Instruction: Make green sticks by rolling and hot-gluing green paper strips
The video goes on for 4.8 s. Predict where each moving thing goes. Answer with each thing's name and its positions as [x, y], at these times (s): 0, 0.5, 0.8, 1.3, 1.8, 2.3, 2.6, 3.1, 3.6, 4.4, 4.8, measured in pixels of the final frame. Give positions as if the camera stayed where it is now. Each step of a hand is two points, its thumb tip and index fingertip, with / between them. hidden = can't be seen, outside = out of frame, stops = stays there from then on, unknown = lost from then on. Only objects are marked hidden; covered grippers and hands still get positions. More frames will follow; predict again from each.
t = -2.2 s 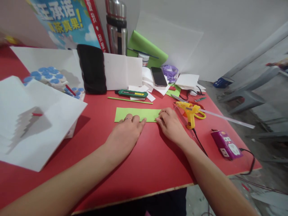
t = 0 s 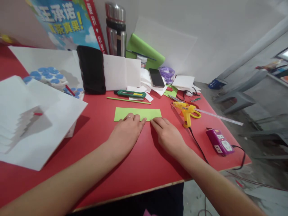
left hand: [133, 127]/[143, 120] [123, 121]/[127, 125] [122, 119]/[124, 123] [117, 122]/[124, 124] [119, 118]/[124, 123] [123, 124]/[126, 127] [123, 124]/[125, 128] [123, 123]/[125, 127] [122, 121]/[123, 126] [120, 121]/[125, 124] [121, 122]/[129, 125]
right hand: [160, 129]/[148, 123] [155, 124]/[151, 126] [154, 121]/[151, 123] [153, 119]/[151, 122] [152, 119]/[151, 121] [151, 118]/[151, 121] [155, 121]/[151, 123] [156, 121]/[149, 122] [155, 120]/[150, 122] [152, 119]/[151, 121] [152, 121]/[152, 124]

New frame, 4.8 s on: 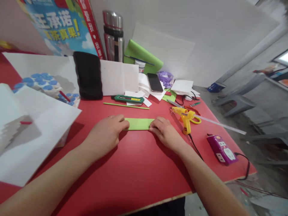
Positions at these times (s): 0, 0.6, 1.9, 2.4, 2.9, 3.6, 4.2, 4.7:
left hand: [117, 129]/[126, 132] [125, 133]/[128, 133] [120, 131]/[123, 136] [120, 131]/[124, 136] [120, 129]/[124, 134] [123, 132]/[124, 137] [118, 134]/[125, 137] [124, 132]/[131, 134]
right hand: [150, 128]/[151, 131] [150, 127]/[152, 131] [155, 129]/[151, 130] [156, 129]/[151, 132] [156, 130]/[150, 131] [157, 129]/[151, 131] [154, 130]/[152, 132] [153, 129]/[153, 131]

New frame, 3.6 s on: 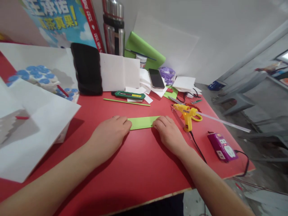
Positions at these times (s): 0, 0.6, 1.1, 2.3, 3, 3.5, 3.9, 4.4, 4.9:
left hand: [124, 129]/[125, 133] [119, 130]/[125, 133] [125, 129]/[132, 130] [130, 131]/[131, 132] [130, 130]/[131, 131] [128, 130]/[132, 129] [128, 130]/[131, 129] [126, 129]/[132, 130] [127, 127]/[132, 130]

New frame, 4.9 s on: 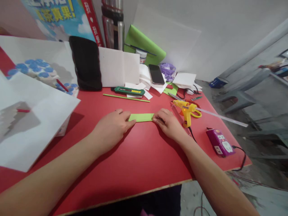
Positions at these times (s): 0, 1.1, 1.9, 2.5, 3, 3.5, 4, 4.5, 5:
left hand: [126, 122]/[131, 126] [129, 122]/[130, 124] [125, 121]/[126, 126] [125, 122]/[126, 129] [123, 121]/[127, 125] [127, 123]/[131, 125] [131, 122]/[132, 125] [130, 123]/[132, 124] [126, 122]/[128, 124]

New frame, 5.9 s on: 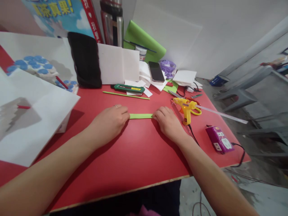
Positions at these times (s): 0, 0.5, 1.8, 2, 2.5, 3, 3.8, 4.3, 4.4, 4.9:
green paper strip: [137, 116] [137, 115] [138, 116] [138, 115] [138, 116] [135, 113] [127, 99] [132, 116] [135, 123] [138, 125]
left hand: [127, 117]/[124, 124] [124, 117]/[135, 118] [126, 116]/[133, 119] [128, 116]/[132, 119] [127, 117]/[131, 117] [119, 112]/[123, 117] [133, 97]/[128, 105] [136, 106]/[130, 112] [141, 112]/[133, 117] [147, 118]/[139, 124]
right hand: [158, 117]/[153, 119] [156, 115]/[155, 119] [156, 115]/[154, 118] [157, 116]/[153, 118] [155, 116]/[155, 119] [149, 115]/[148, 116] [137, 107]/[134, 111] [141, 95]/[137, 102] [141, 93]/[137, 104] [140, 98]/[143, 108]

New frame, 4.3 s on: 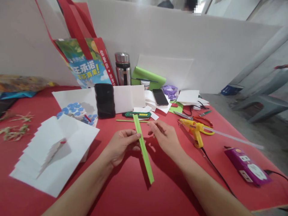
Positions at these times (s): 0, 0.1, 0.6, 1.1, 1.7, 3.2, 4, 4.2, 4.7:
green paper strip: [143, 145] [146, 151] [149, 153] [150, 148] [152, 146] [148, 144] [147, 142] [147, 140] [155, 131]
left hand: [145, 135]/[141, 140] [150, 140]/[144, 145] [156, 145]/[150, 151] [157, 149]/[153, 150] [157, 148]/[155, 148] [151, 149]/[150, 148] [151, 146]/[151, 145] [150, 145]/[150, 145] [154, 146]/[152, 148]
right hand: [149, 125]/[147, 130] [149, 124]/[147, 131] [148, 127]/[152, 134] [151, 125]/[156, 132] [155, 123]/[157, 127] [153, 127]/[154, 128] [147, 135]/[149, 134] [147, 134]/[149, 134] [154, 127]/[158, 128]

